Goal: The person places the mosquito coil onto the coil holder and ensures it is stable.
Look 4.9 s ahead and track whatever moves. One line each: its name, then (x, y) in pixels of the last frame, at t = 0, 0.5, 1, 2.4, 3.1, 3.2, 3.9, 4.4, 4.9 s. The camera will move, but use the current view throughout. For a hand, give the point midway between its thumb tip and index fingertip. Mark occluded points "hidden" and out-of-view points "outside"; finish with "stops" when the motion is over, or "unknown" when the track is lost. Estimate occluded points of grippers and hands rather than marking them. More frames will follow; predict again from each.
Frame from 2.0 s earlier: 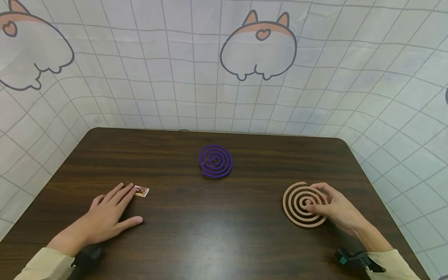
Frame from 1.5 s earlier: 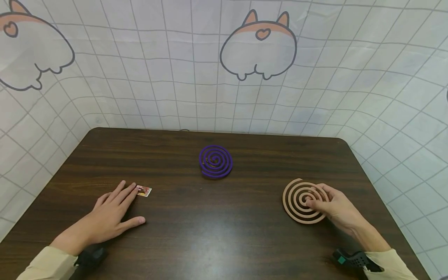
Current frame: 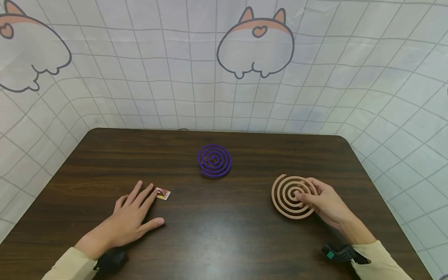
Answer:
tan spiral mosquito coil: (294, 197) (289, 196) (283, 194) (265, 192) (255, 192) (253, 192) (244, 193) (237, 191) (234, 191)
small flat coil holder with red and yellow print: (162, 194) (171, 193) hidden (189, 193) (196, 194) (197, 194) (204, 198) stops
right hand: (293, 187) (288, 187) (283, 184) (266, 181) (257, 181) (255, 181) (246, 182) (240, 180) (237, 181)

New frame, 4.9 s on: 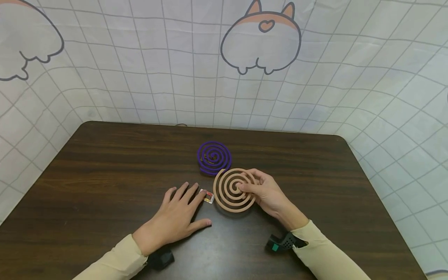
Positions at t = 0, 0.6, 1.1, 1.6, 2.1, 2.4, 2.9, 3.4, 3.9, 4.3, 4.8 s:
tan spiral mosquito coil: (235, 190) (229, 192) (225, 193) (223, 194) (218, 194) (215, 194) (211, 193) (210, 193) (209, 193) stops
right hand: (238, 179) (233, 181) (230, 182) (227, 183) (222, 182) (219, 182) (215, 181) (214, 182) stops

